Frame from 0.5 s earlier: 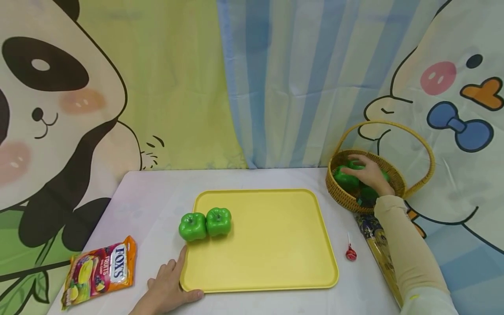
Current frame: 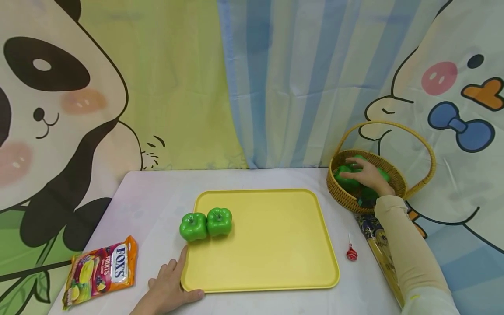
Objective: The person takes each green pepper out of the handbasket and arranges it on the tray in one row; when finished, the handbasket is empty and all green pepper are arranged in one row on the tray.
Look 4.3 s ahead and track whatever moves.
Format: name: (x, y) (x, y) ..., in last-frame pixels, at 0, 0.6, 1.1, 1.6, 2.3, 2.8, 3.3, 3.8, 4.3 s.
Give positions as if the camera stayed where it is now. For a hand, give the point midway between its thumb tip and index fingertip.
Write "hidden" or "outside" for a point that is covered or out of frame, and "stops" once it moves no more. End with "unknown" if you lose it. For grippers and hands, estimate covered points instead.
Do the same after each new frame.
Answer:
green bell pepper: (347, 177) (346, 177) (346, 177) (347, 177) (347, 177) (349, 172) (352, 169) (345, 167) (334, 172)
right hand: (342, 167) (343, 171) (343, 171) (344, 172) (345, 172) (350, 166) (357, 162) (354, 162) (344, 168)

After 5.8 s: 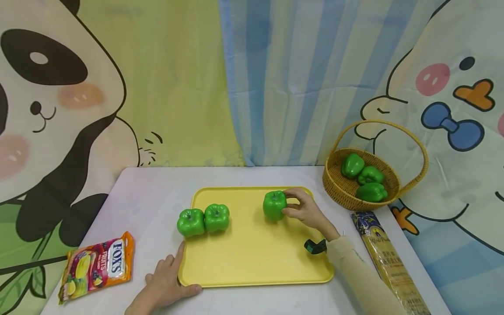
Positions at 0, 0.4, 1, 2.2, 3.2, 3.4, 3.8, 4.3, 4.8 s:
green bell pepper: (275, 205) (263, 208) (253, 212) (242, 215) stops
right hand: (280, 203) (268, 207) (259, 213) (247, 217) (268, 206) (279, 202) (312, 185) (355, 172) (367, 170)

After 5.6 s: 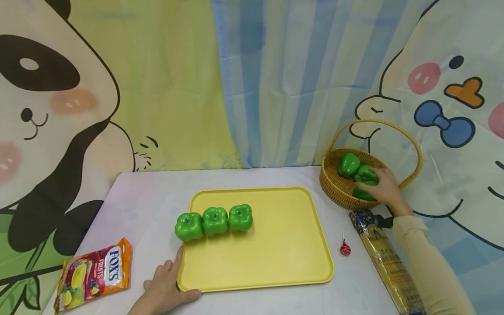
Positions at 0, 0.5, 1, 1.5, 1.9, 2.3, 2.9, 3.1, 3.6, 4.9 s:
green bell pepper: (366, 191) (366, 190) (365, 190) (365, 190) (364, 188) (360, 182) (353, 178) (349, 176) (335, 177) (306, 193)
right hand: (363, 177) (360, 181) (358, 183) (358, 184) (357, 181) (356, 174) (348, 171) (344, 170) (329, 172) (303, 188)

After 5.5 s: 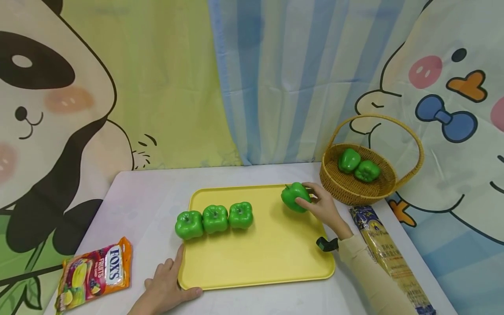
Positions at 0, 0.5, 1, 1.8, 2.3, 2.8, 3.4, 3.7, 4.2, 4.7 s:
green bell pepper: (296, 197) (291, 197) (288, 198) (278, 205) (272, 208) (268, 210) stops
right hand: (297, 193) (292, 193) (287, 197) (279, 205) (274, 209) (270, 212) (268, 212) (267, 212) (266, 212) (274, 209)

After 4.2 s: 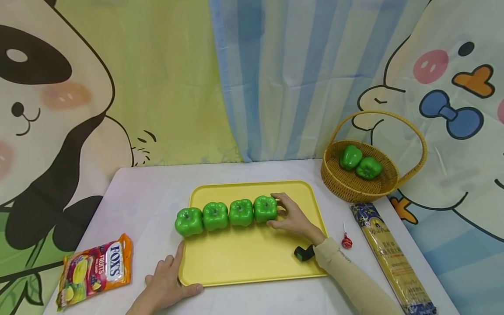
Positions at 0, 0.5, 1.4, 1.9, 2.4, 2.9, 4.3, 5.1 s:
right hand: (267, 210) (275, 207) (327, 175) (354, 160) (364, 148) (365, 147) (361, 161) (360, 165)

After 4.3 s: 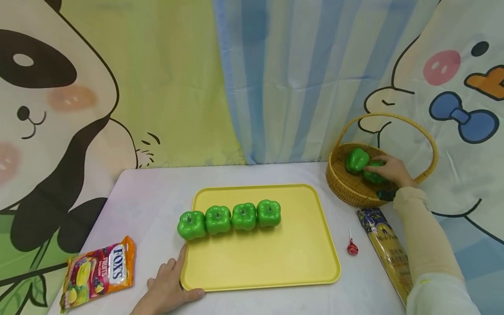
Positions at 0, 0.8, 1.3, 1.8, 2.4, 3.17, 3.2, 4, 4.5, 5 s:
green bell pepper: (375, 172) (371, 172) (371, 172) (371, 171) (371, 169) (359, 164) (358, 164) (334, 172) (321, 184) (307, 196)
right hand: (368, 164) (367, 168) (367, 167) (370, 164) (369, 161) (363, 155) (363, 155) (337, 162) (323, 173) (307, 186)

